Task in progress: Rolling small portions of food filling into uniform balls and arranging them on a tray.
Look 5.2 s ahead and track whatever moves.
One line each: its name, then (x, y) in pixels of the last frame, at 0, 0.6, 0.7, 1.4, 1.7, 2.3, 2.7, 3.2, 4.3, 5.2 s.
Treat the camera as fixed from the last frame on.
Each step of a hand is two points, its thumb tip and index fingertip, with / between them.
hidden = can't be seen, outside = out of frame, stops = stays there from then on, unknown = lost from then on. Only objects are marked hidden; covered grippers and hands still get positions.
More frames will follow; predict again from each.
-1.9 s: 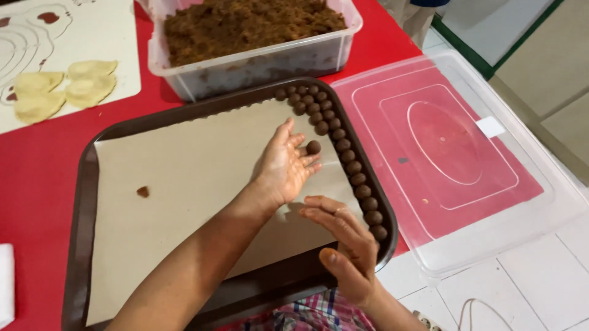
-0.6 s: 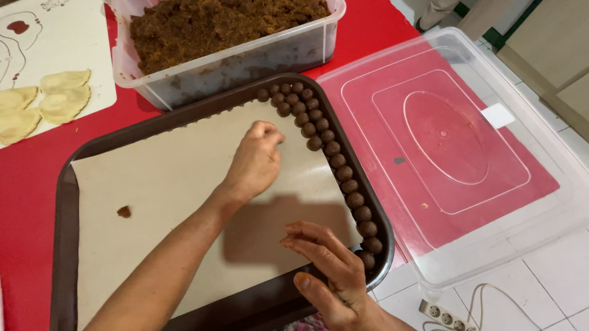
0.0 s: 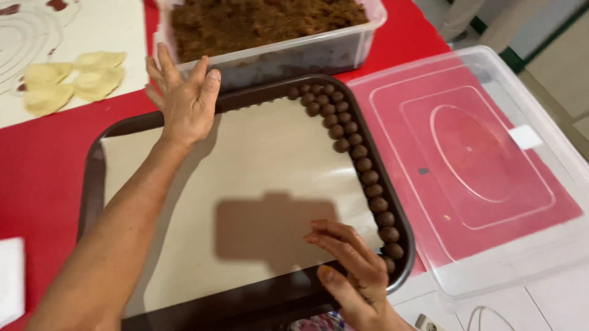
portion of brown filling: hidden hidden hidden hidden hidden hidden hidden (241, 31) (97, 247) (125, 298)
left hand: (215, 75)/(206, 58) (159, 196)/(151, 198) (155, 196)/(154, 199) (200, 68)/(189, 59) (162, 110)/(150, 87) (109, 175)/(99, 162) (112, 172)/(105, 163) (116, 173)/(110, 166) (93, 208)/(115, 203) (104, 253)/(163, 209)
right hand: (325, 266)/(308, 240) (315, 268)/(305, 243) (315, 266)/(307, 243) (334, 256)/(327, 231) (320, 140)/(311, 119) (224, 33)/(224, 22) (230, 34)/(233, 28) (228, 25)/(233, 22) (96, 286)/(72, 251) outside/(89, 316)

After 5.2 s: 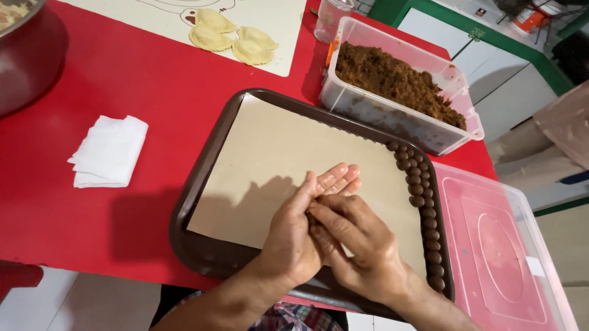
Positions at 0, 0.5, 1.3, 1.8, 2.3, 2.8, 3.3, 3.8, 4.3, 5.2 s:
portion of brown filling: (313, 211) (319, 222) (324, 228) (327, 232) (329, 237) (324, 234) (324, 238) (317, 221) (292, 211) hidden
left hand: (308, 173)/(346, 168) (305, 181)/(346, 186) (307, 193)/(345, 191) (325, 223)/(339, 207) (330, 226)/(340, 221) (328, 218)/(332, 224) (339, 231)/(339, 227) (307, 198)/(331, 207) (293, 194)/(307, 189) (259, 172)/(297, 151)
right hand: (318, 230)/(310, 208) (332, 234)/(326, 216) (334, 236)/(328, 217) (336, 239)/(330, 220) (335, 238)/(328, 218) (335, 238)/(327, 216) (340, 236)/(332, 223) (360, 211)/(350, 196) (413, 94)/(413, 85) (260, 195)/(248, 147)

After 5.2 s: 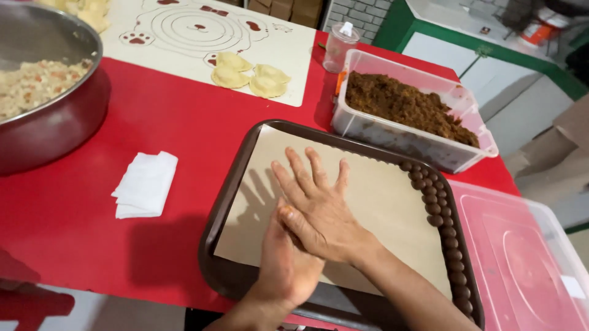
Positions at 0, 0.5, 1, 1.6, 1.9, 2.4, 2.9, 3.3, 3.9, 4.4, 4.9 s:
portion of brown filling: hidden hidden (336, 247) (321, 259) (320, 246) (315, 243) (311, 240) (312, 235) (313, 228) stops
left hand: (277, 195)/(311, 174) (307, 219)/(350, 203) (331, 200)/(347, 183) (297, 205)/(340, 187) (308, 200)/(338, 191) (296, 191)/(328, 183) (283, 191)/(325, 183) (289, 206)/(307, 172) (290, 186)/(328, 184) (297, 208)/(302, 181) (294, 183)/(332, 180)
right hand: (279, 215)/(267, 172) (301, 241)/(263, 192) (331, 219)/(309, 167) (298, 249)/(280, 203) (311, 217)/(300, 172) (310, 221)/(288, 173) (310, 251)/(307, 229) (284, 234)/(258, 193) (347, 196)/(313, 146) (302, 239)/(258, 186) (334, 189)/(312, 138)

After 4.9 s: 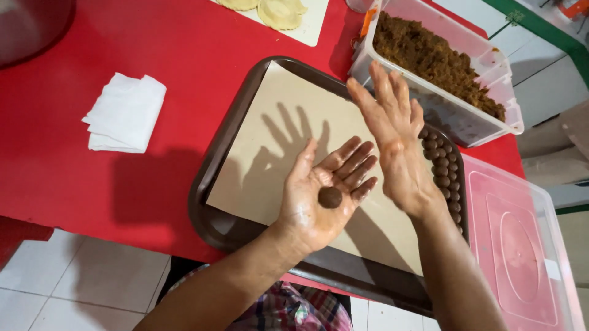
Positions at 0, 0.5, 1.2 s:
portion of brown filling: (329, 197) (326, 174) (322, 142)
left hand: (312, 140)/(358, 142) (311, 141)/(346, 121) (291, 113)/(328, 125)
right hand: (384, 156)/(354, 85) (307, 180)/(291, 119) (441, 71)/(435, 69)

